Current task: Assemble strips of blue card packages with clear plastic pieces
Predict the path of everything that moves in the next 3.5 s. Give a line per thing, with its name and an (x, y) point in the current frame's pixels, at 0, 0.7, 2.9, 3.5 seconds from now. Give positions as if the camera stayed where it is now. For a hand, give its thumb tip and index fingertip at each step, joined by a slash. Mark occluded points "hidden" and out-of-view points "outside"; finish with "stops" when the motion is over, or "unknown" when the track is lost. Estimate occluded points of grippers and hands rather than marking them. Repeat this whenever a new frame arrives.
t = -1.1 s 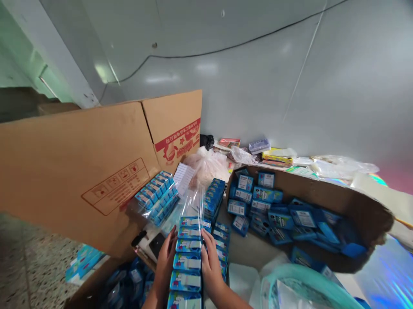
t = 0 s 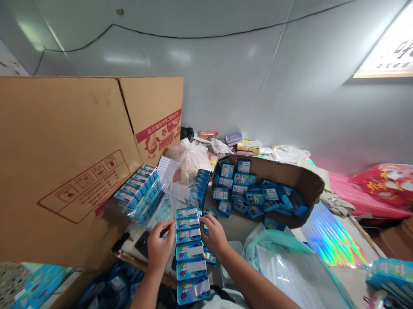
strip of blue card packages in clear sleeve: (190, 255) (192, 257) (188, 251) (188, 235)
left hand: (175, 224)/(174, 223) (174, 247)/(177, 242) (188, 293)/(184, 263) (179, 280)/(180, 262)
right hand: (202, 223)/(196, 221) (208, 240)/(204, 241) (197, 297)/(197, 248) (202, 275)/(197, 246)

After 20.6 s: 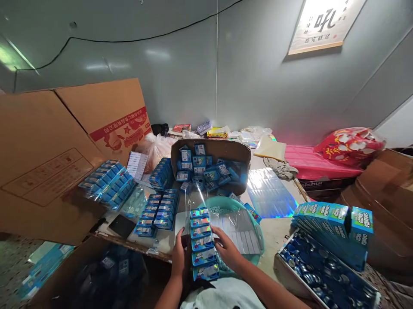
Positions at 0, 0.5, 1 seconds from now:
left hand: (190, 238)/(184, 228) (189, 234)/(189, 234) (188, 256)/(190, 263)
right hand: (213, 243)/(208, 228) (214, 239)/(209, 225) (217, 245)/(210, 248)

